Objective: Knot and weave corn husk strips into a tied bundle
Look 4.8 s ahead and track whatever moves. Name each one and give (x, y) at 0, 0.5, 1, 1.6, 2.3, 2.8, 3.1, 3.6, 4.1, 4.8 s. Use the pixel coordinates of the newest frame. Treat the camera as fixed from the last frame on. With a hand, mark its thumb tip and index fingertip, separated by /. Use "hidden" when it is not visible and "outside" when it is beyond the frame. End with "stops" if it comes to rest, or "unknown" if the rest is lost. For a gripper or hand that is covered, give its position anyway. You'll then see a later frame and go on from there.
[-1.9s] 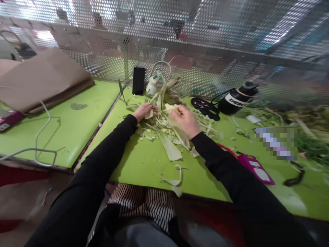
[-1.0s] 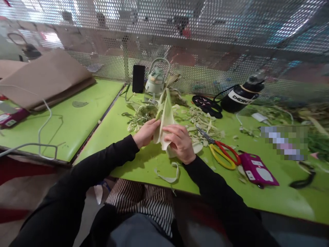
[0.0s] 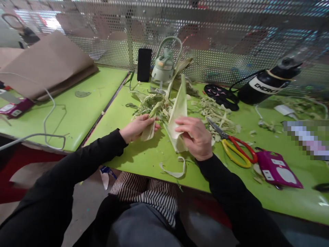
pale green corn husk bundle: (178, 115) (168, 113) (167, 113) (163, 113) (172, 111) (176, 112) (181, 118) (176, 115) (174, 116) (179, 118)
left hand: (154, 118)/(157, 119) (166, 118)/(175, 118) (167, 120)/(169, 125) (165, 116)/(171, 118) (171, 119)/(174, 121) (168, 116)/(171, 122) (162, 117)/(164, 121) (172, 126)/(166, 131) (169, 120)/(162, 126) (169, 131)/(167, 132)
right hand: (180, 129)/(174, 130) (171, 135)/(163, 136) (171, 134)/(164, 135) (172, 135)/(166, 135) (174, 125)/(175, 126) (175, 125)/(177, 125) (178, 123)/(180, 123) (172, 127)/(174, 130) (175, 125)/(177, 131) (173, 131)/(175, 134)

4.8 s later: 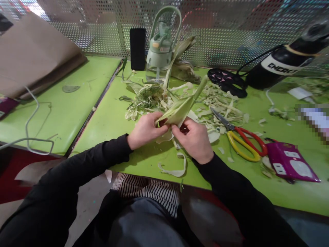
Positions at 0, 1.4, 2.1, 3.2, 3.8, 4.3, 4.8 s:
pale green corn husk bundle: (179, 110) (177, 109) (169, 101) (171, 97) (149, 96) (154, 96) (160, 98)
left hand: (167, 125)/(165, 126) (176, 121)/(170, 122) (176, 107)/(164, 113) (170, 110)/(164, 112) (158, 101)/(155, 97) (159, 101)/(158, 97) (156, 109)/(159, 105)
right hand: (172, 125)/(174, 128) (175, 118)/(182, 130) (177, 110)/(184, 113) (162, 129)/(164, 128) (166, 121)/(174, 126) (169, 122)/(174, 119) (192, 108)/(198, 110)

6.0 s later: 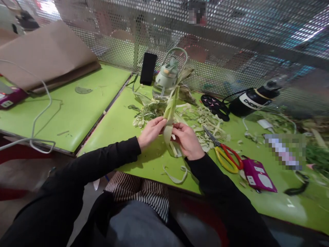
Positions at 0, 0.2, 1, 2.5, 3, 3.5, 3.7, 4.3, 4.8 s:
pale green corn husk bundle: (171, 113) (174, 116) (166, 114) (174, 120) (180, 133) (178, 132) (180, 133) (182, 120) (185, 125)
left hand: (168, 121)/(171, 125) (171, 131)/(176, 124) (168, 120)/(169, 122) (160, 108)/(162, 111) (179, 144)/(184, 147) (182, 139)/(182, 143) (175, 140)/(184, 145) (175, 134)/(177, 139) (177, 139)/(179, 144)
right hand: (166, 127)/(172, 127) (168, 127)/(174, 127) (164, 129)/(169, 128) (189, 126)/(189, 126) (189, 130)/(185, 132) (188, 129)/(184, 129) (190, 127)/(189, 130) (185, 121)/(190, 116) (192, 119)/(194, 119)

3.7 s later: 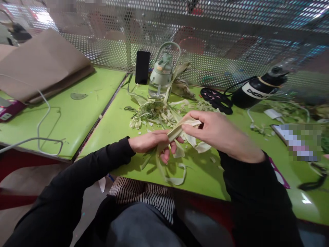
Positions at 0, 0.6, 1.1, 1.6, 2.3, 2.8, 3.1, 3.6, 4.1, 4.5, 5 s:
pale green corn husk bundle: (176, 132) (178, 118) (181, 122) (183, 123) (182, 122) (184, 124) (184, 125) (182, 118) (188, 121) (189, 120) (187, 116)
left hand: (171, 140)/(181, 144) (172, 133)/(174, 138) (174, 138)/(177, 144) (176, 136)/(178, 145) (175, 134)/(177, 144) (177, 137)/(178, 146) (177, 137)/(178, 147) (175, 135)/(178, 144) (176, 131)/(181, 142) (174, 136)/(175, 144) (171, 135)/(168, 143)
right hand: (186, 125)/(185, 128) (181, 119)/(186, 113) (188, 116)/(191, 115) (192, 116)/(194, 112) (188, 119)/(198, 112) (194, 117)/(196, 117) (195, 117)/(197, 117) (179, 122)/(179, 129) (186, 117)/(187, 127) (186, 117)/(187, 125) (186, 114)/(186, 124)

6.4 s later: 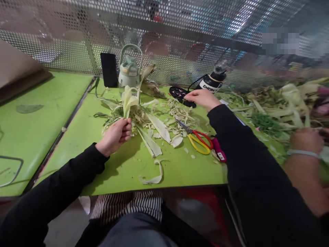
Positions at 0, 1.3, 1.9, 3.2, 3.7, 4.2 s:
pale green corn husk bundle: (128, 103) (136, 111) (152, 106) (146, 106) (153, 111) (142, 110)
left hand: (129, 120)/(128, 123) (138, 126)/(142, 134) (147, 131)/(140, 139) (142, 125)/(139, 132) (145, 129)/(143, 137) (134, 126)/(136, 125)
right hand: (183, 98)/(184, 100) (139, 121)/(145, 125) (142, 130)/(137, 121) (138, 130)/(134, 125) (140, 132)/(142, 136) (139, 133)/(137, 134)

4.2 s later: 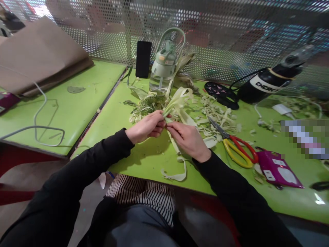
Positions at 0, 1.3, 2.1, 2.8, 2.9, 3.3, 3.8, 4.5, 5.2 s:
pale green corn husk bundle: (176, 103) (202, 119) (191, 115) (183, 118) (182, 117) (179, 119) (181, 123) (181, 131) (181, 129)
left hand: (164, 119)/(167, 118) (174, 121)/(175, 131) (171, 119)/(169, 128) (169, 122)/(170, 129) (169, 120)/(170, 128) (172, 127)/(175, 135) (178, 132)/(172, 135) (180, 131)/(174, 135) (177, 129)/(174, 132)
right hand: (168, 127)/(164, 128) (179, 142)/(171, 152) (174, 127)/(170, 133) (176, 126)/(173, 125) (175, 127)/(173, 127) (178, 124)/(174, 125) (178, 125)/(176, 126) (185, 127)/(184, 125) (189, 128)/(188, 127)

